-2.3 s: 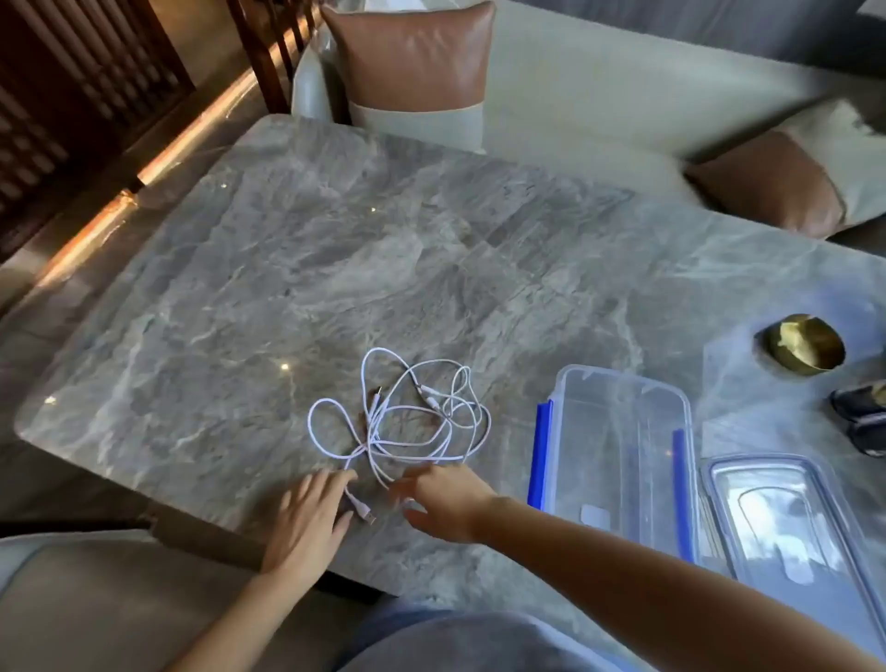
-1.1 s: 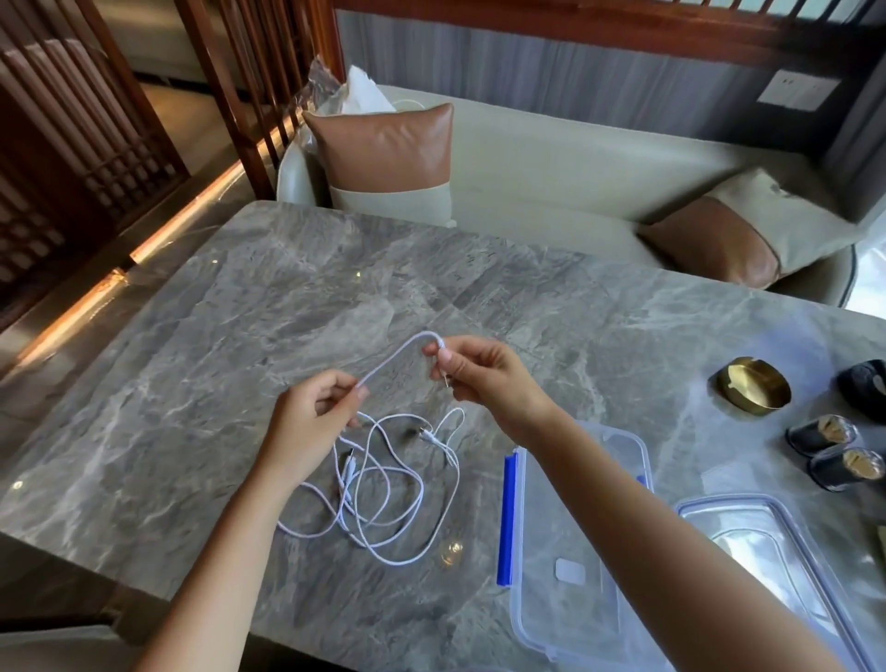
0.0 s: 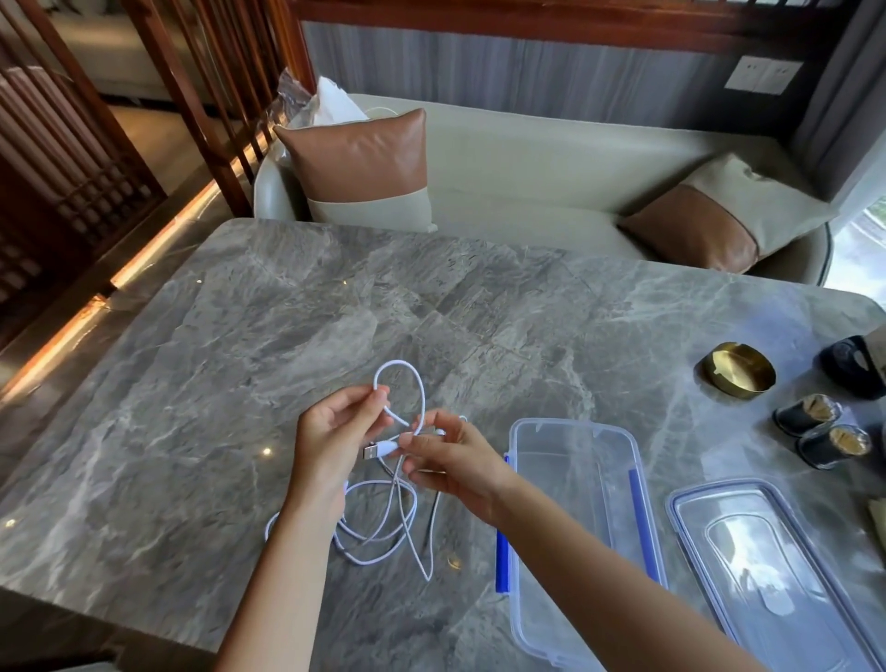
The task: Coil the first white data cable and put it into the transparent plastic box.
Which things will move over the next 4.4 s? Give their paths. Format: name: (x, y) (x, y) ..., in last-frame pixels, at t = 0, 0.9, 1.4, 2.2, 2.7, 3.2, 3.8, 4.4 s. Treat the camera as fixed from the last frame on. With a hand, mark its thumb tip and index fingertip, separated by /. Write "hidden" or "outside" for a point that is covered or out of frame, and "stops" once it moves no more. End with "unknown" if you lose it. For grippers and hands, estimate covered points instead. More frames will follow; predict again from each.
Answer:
white USB data cable: (396, 416) (414, 436) (399, 448) (409, 455) (419, 471) (416, 467) (426, 463) (402, 423)
left hand: (382, 389)/(388, 391) (405, 435)/(431, 425) (386, 432)/(403, 437) (394, 447)/(402, 456) (409, 470)/(414, 475) (407, 457)/(397, 470) (417, 462)/(413, 468) (390, 426)/(394, 433)
right hand: (396, 439)/(404, 431) (402, 436)/(387, 458) (405, 439)/(385, 479) (455, 440)/(451, 440) (444, 444)/(434, 432) (446, 452)/(426, 441) (453, 445)/(435, 433) (418, 456)/(390, 491)

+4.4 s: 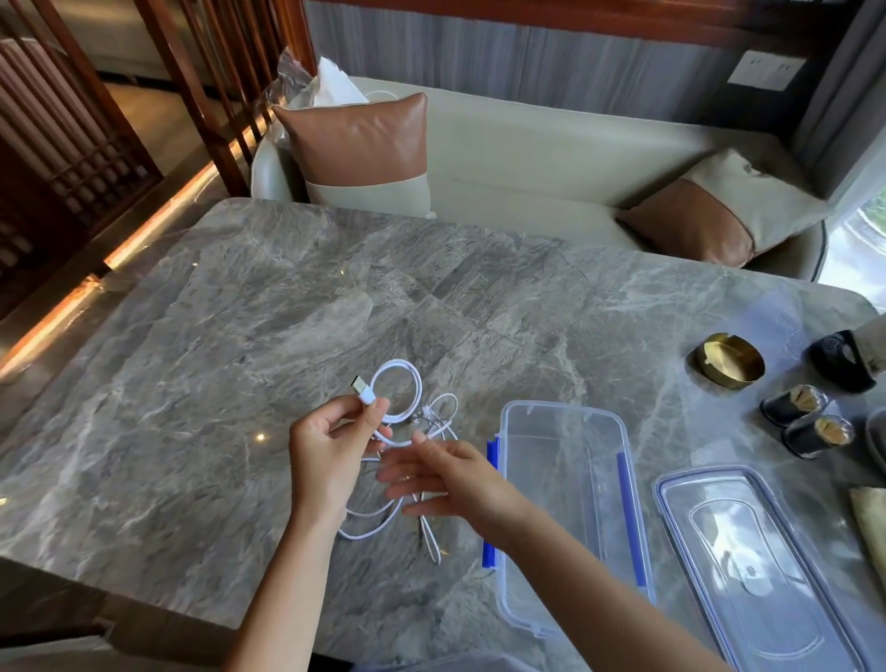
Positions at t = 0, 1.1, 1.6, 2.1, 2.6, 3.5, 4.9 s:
white USB data cable: (395, 398) (415, 460) (411, 459) (423, 456) (436, 461) (424, 431) (422, 436)
left hand: (382, 399)/(385, 405) (402, 465)/(404, 470) (397, 450)/(400, 454) (377, 425)/(392, 414) (406, 442)/(415, 436) (403, 444)/(421, 437) (406, 446)/(419, 442)
right hand: (409, 429)/(380, 462) (432, 440)/(417, 434) (430, 458)/(415, 446) (446, 457)/(417, 437) (459, 456)/(438, 443) (442, 434)/(432, 423) (445, 427)/(441, 408)

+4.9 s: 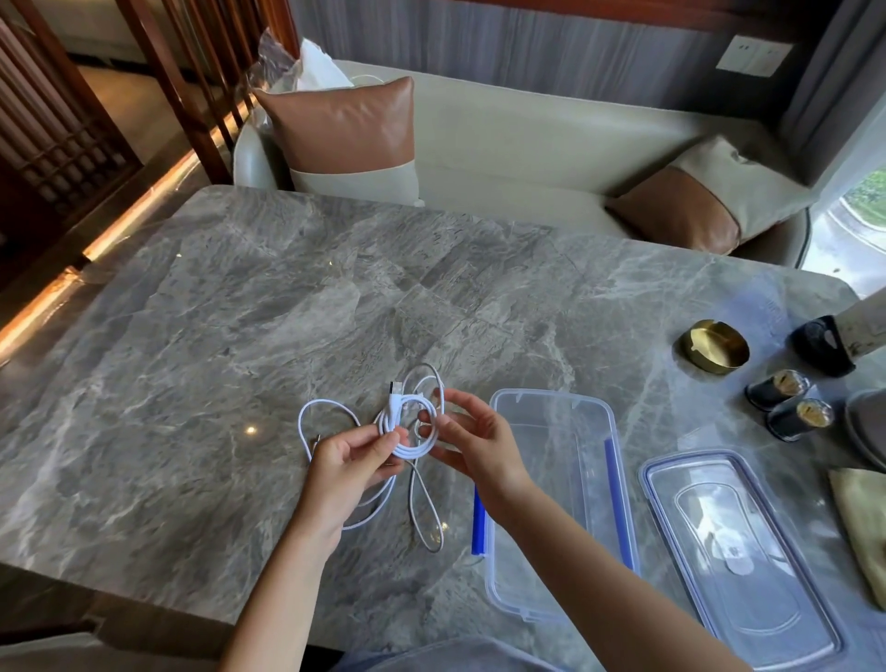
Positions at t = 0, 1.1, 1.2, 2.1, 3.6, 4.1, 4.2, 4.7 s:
white USB data cable: (410, 425) (415, 446) (416, 445) (422, 434) (429, 426) (440, 435) (441, 435) (453, 436)
left hand: (394, 436)/(407, 432) (380, 433)/(390, 432) (380, 438)/(389, 433) (405, 437)/(417, 440) (426, 429)/(436, 425) (418, 429)/(433, 426) (418, 430)/(433, 427) (432, 427)/(443, 430)
right hand: (433, 417)/(429, 397) (438, 439)/(425, 419) (442, 438)/(429, 417) (442, 423)/(434, 409) (427, 428)/(443, 425) (459, 408)/(440, 412) (455, 415)/(439, 414) (475, 406)/(464, 413)

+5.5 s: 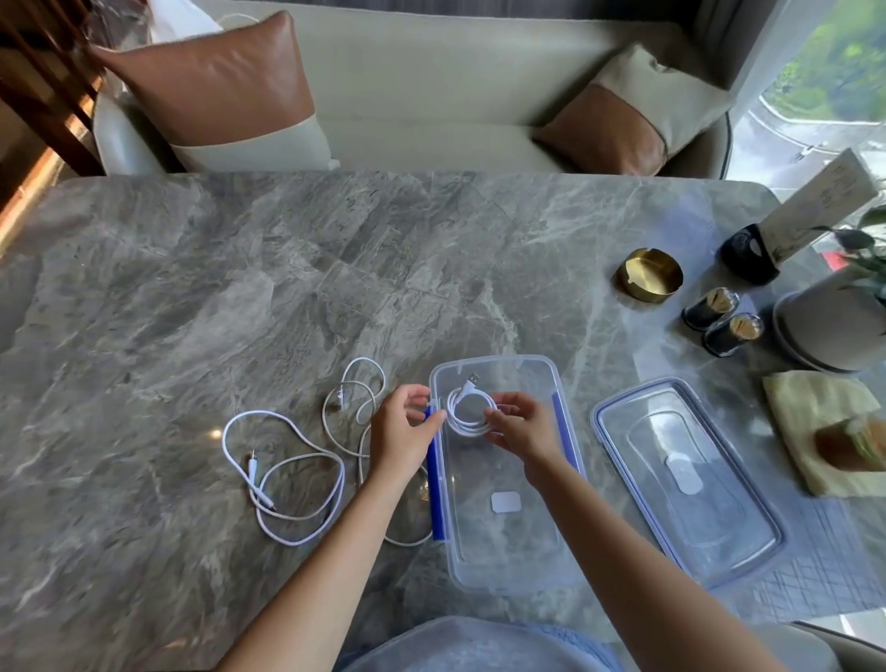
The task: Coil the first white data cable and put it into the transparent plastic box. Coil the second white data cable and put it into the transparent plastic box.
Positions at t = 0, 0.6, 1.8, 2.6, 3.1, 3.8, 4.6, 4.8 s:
thin white data cable: (363, 423) (363, 423) (363, 423) (361, 453) (337, 450) (362, 439) (354, 430) (349, 430)
left hand: (444, 412)/(430, 395) (442, 411)/(431, 393) (336, 410)/(338, 409) (364, 448)/(355, 439) (346, 460)/(346, 451) (372, 445)/(371, 428) (352, 407)/(356, 400) (347, 406)/(350, 399)
right hand: (484, 412)/(485, 405) (474, 412)/(479, 401) (377, 367)/(354, 366) (384, 427)/(381, 413) (370, 455)/(372, 462) (376, 406)/(380, 396) (357, 410)/(357, 412) (348, 411)/(362, 408)

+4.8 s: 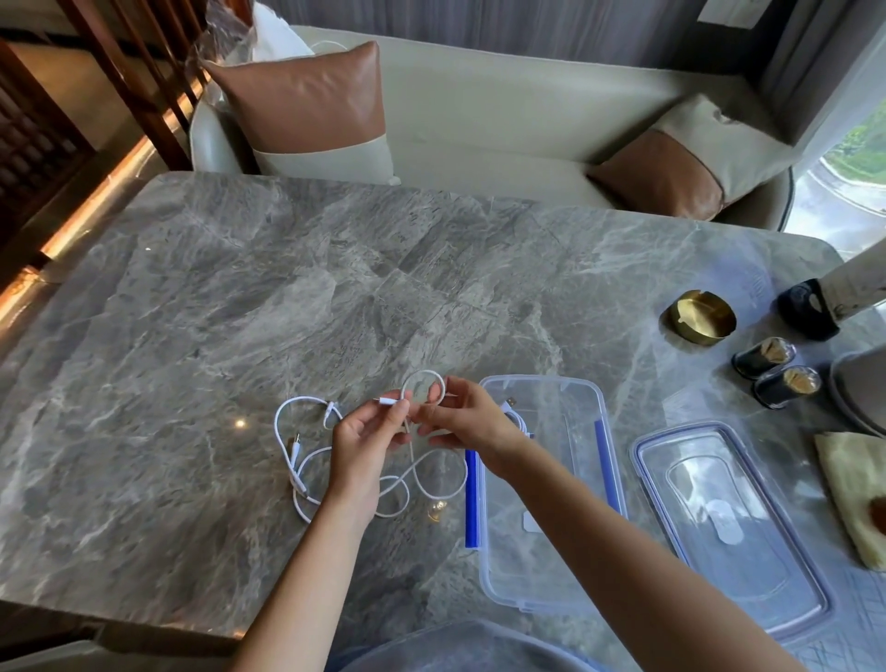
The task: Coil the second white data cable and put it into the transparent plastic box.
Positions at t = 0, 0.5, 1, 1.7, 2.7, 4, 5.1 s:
thin white data cable: (425, 416) (407, 397) (405, 372) (406, 428) (411, 418) (417, 412) (416, 411)
left hand: (405, 401)/(409, 395) (386, 385)/(389, 381) (387, 401)/(391, 400) (402, 430)/(415, 424) (408, 430)/(401, 380) (367, 447)/(396, 419) (408, 416)/(408, 425)
right hand: (406, 406)/(418, 405) (386, 403)/(365, 431) (423, 388)/(408, 397) (424, 430)/(410, 436) (429, 423)/(418, 430) (441, 424)/(423, 418) (437, 404)/(423, 395)

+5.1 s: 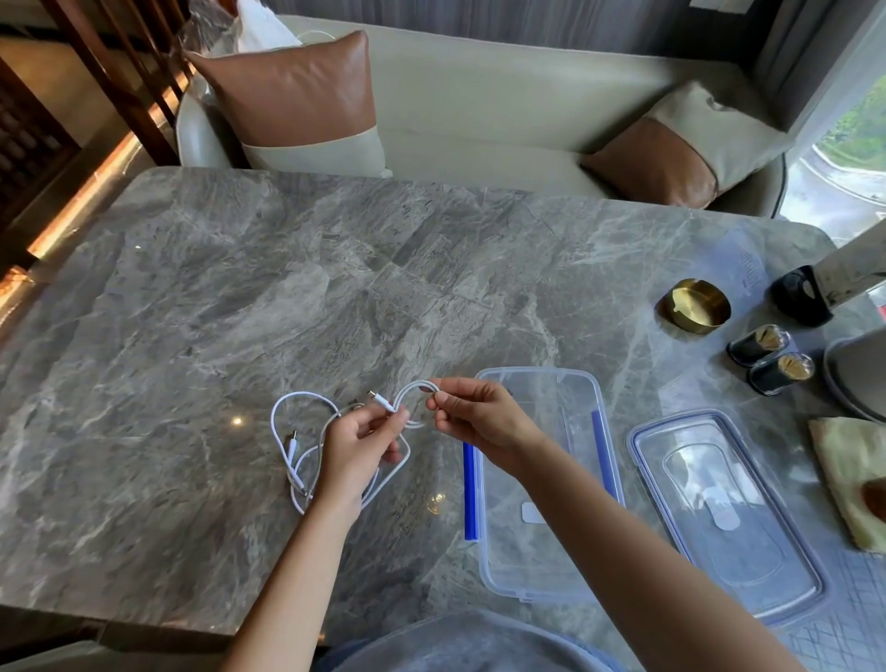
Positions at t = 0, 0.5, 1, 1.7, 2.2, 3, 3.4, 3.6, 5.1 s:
thin white data cable: (413, 406) (401, 392) (391, 381) (400, 402) (401, 407) (411, 417) (411, 409) (413, 413) (424, 431)
left hand: (405, 411)/(405, 419) (392, 395)/(391, 396) (380, 384)/(379, 385) (385, 402)/(391, 401) (380, 395)/(386, 396) (399, 411)/(406, 407) (390, 404)/(402, 403) (396, 411)/(406, 408) (409, 413)/(423, 409)
right hand: (434, 398)/(420, 389) (425, 387)/(420, 384) (418, 391)/(405, 383) (425, 387)/(400, 392) (412, 397)/(392, 404) (423, 419)/(412, 418) (429, 408)/(411, 401) (430, 407)/(412, 401) (435, 425)/(433, 426)

